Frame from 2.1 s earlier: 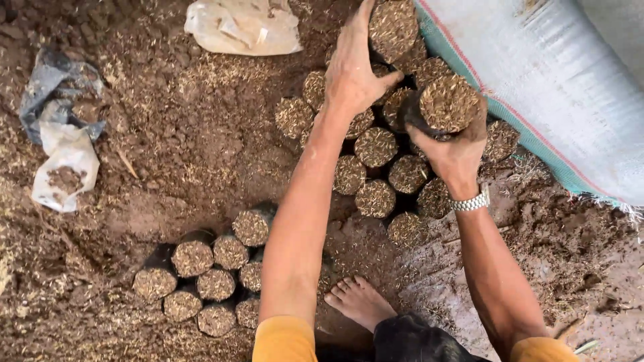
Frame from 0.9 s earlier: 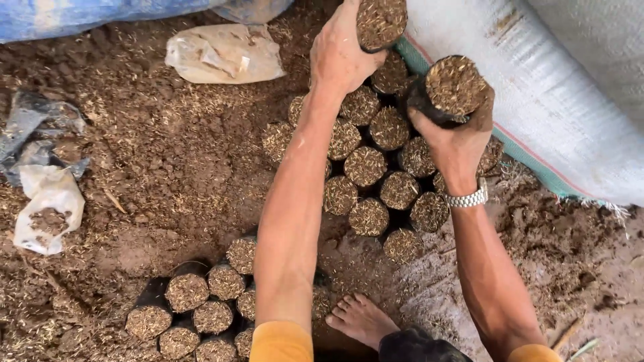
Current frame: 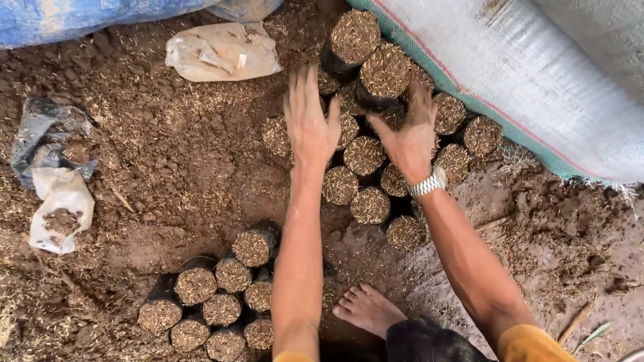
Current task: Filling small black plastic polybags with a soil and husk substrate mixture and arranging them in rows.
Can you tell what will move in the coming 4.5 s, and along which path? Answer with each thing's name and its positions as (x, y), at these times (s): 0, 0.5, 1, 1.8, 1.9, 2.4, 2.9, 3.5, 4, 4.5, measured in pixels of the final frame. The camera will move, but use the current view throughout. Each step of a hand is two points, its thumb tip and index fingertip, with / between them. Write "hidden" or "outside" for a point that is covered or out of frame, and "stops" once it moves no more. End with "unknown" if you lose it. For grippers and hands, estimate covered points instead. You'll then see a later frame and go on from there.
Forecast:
soil-filled black polybag: (355, 36) (355, 36) (355, 36) (355, 36) (355, 36) (355, 36) (355, 36) (379, 77) (418, 72) (416, 73)
soil-filled black polybag: (386, 70) (386, 70) (386, 70) (386, 70) (386, 70) (412, 77) (413, 82) (403, 108) (444, 100) (435, 98)
soil-filled black polybag: (329, 300) (329, 300) (345, 265) (449, 78) (450, 77) (484, 109) (436, 114) (455, 107) (476, 98) (476, 98)
left hand: (336, 98)/(311, 65) (297, 221)/(293, 211) (306, 270)/(295, 264) (349, 253)/(348, 241) (354, 226)/(349, 215) (407, 116)/(368, 80) (403, 114)/(373, 79) (365, 112)/(355, 51) (406, 105)/(395, 44) (397, 103)/(377, 37)
right hand: (368, 112)/(416, 78) (334, 312)/(312, 248) (328, 272)/(337, 222) (408, 115)/(471, 86) (407, 110)/(472, 82) (435, 127)/(495, 96) (407, 145)/(458, 106) (383, 130)/(408, 72) (413, 118)/(448, 70) (402, 127)/(445, 55)

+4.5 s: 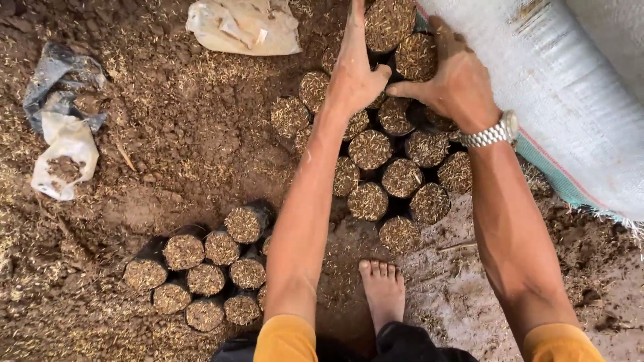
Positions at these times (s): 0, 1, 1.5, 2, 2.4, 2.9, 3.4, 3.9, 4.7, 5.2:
soil-filled black polybag: (388, 24) hidden hidden (431, 48) (431, 48) (431, 48) (431, 48) (431, 48) hidden hidden
soil-filled black polybag: (416, 56) (445, 52) stops
soil-filled black polybag: (262, 230) (262, 230) (294, 244) (578, 236) (610, 179) stops
soil-filled black polybag: (259, 280) (259, 280) (289, 292) (327, 309) (366, 304) outside (601, 157) outside stops
soil-filled black polybag: (241, 309) (241, 309) (241, 309) (241, 309) (241, 309) (241, 309) (241, 309) (241, 309) (241, 309) (254, 336)
left hand: (384, 67)/outside (350, 282)/(348, 272) (316, 257)/(274, 279) (351, 262)/(296, 268) (374, 252)/(332, 239) (486, 251)/(468, 196) (450, 254)/(441, 225) (388, 246)/(385, 239) (316, 258)/(296, 264) (296, 263)/(254, 283)
right hand: (387, 93)/(435, 11) (503, 178)/(526, 179) (289, 245)/(290, 202) (469, 160)/(554, 139) (444, 129)/(558, 84) (438, 241)/(496, 186) (478, 130)/(538, 121) (521, 166)/(557, 160) (341, 275)/(354, 264) (315, 257)/(308, 241)

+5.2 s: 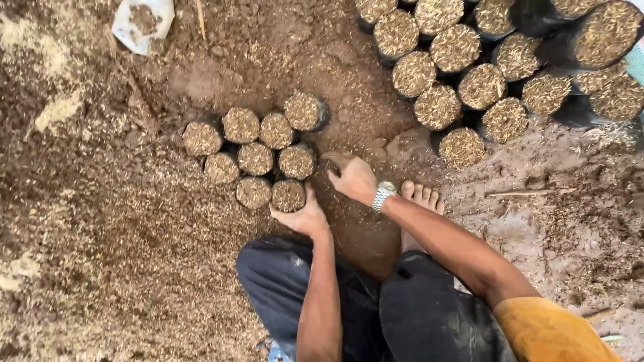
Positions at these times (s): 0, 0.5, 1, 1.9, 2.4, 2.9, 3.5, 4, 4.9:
soil-filled black polybag: (288, 196) (321, 197) (366, 180) (492, 137) (545, 110) (563, 64) (549, 38) stops
left hand: (310, 183)/(268, 204) (345, 196)/(310, 197) (374, 187)/(328, 171) (470, 175)/(438, 135) (517, 149)/(481, 111) (517, 137)/(489, 103) (405, 169)/(394, 159) (408, 162)/(407, 154) (422, 163)/(425, 156)
right hand: (330, 172)/(323, 156) (327, 59)/(332, 32) (412, 161)/(404, 153) (496, 80)/(504, 67) (513, 151)/(510, 100) (487, 97)/(552, 74) (487, 94)/(519, 86) (554, 93)/(578, 88) (500, 59)/(515, 55)

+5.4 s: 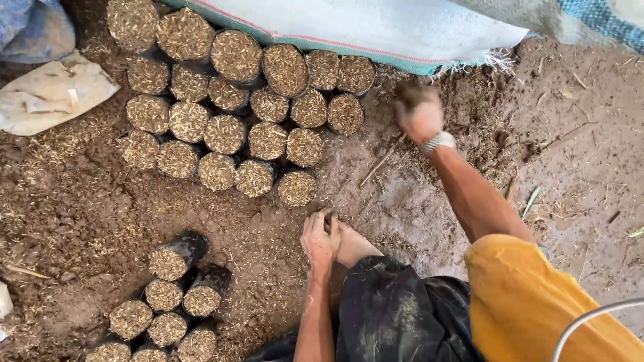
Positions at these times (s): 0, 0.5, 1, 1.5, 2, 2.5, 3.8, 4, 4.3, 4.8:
right hand: (392, 100)/(398, 93) (435, 121)/(458, 106) (419, 115)/(426, 104) (410, 131)/(422, 126) (386, 116)/(414, 113) (388, 100)/(400, 110) (381, 100)/(381, 102) (390, 92)/(391, 92) (435, 127)/(452, 121) (417, 105)/(427, 100)

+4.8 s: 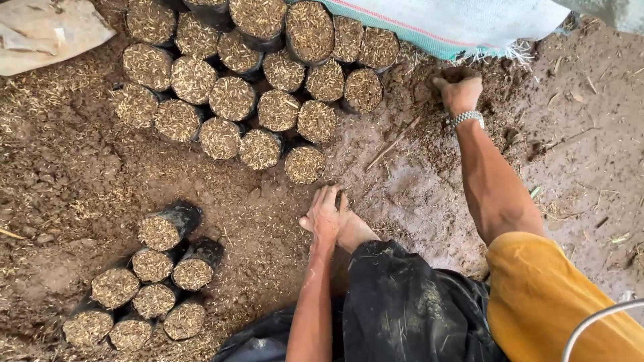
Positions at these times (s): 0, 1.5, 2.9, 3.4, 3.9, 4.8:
soil-filled black polybag: (191, 275) (191, 275) (191, 275) (316, 274) (442, 114) (471, 118)
thin brown stick: (393, 144) (393, 144) (358, 284) (344, 280) (328, 274) (328, 274)
left hand: (342, 195)/(343, 188) (390, 155)/(383, 143) (260, 257)/(228, 288) (308, 256)/(300, 242) (332, 238)/(314, 223) (240, 278)/(230, 321)
right hand: (431, 79)/(441, 74) (430, 80)/(436, 71) (373, 257)/(383, 250) (331, 280)/(316, 231) (399, 119)/(467, 93) (445, 136)/(505, 113)

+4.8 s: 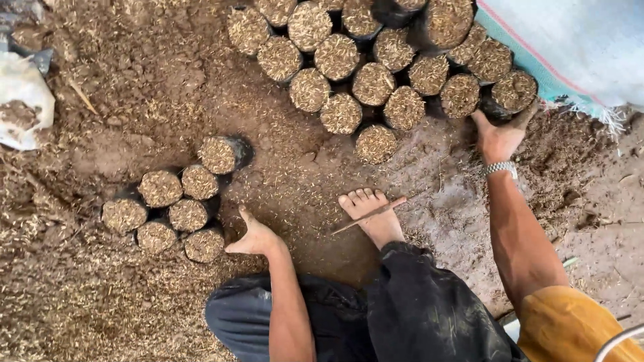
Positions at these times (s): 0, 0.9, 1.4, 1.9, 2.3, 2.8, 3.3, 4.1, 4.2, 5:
soil-filled black polybag: (513, 90) (505, 26) stops
soil-filled black polybag: (204, 245) (325, 212) (494, 111) (481, 82) (446, 128) (416, 140) (413, 138) (413, 138) (411, 136) (416, 132)
left hand: (242, 208)/(224, 247) (343, 195)/(295, 189) (383, 193)/(355, 173) (374, 192)/(359, 173) (413, 179)/(392, 137) (416, 166)/(399, 125) (413, 165)/(397, 125) (412, 165)/(396, 124) stops
right hand: (475, 111)/(542, 98) (341, 216)/(342, 173) (408, 126)/(457, 97) (431, 97)/(492, 101) (416, 140)/(459, 110) (435, 92)/(452, 81) (432, 93)/(439, 90) (443, 96)/(453, 94) (428, 95)/(452, 95) (442, 99)/(454, 106)

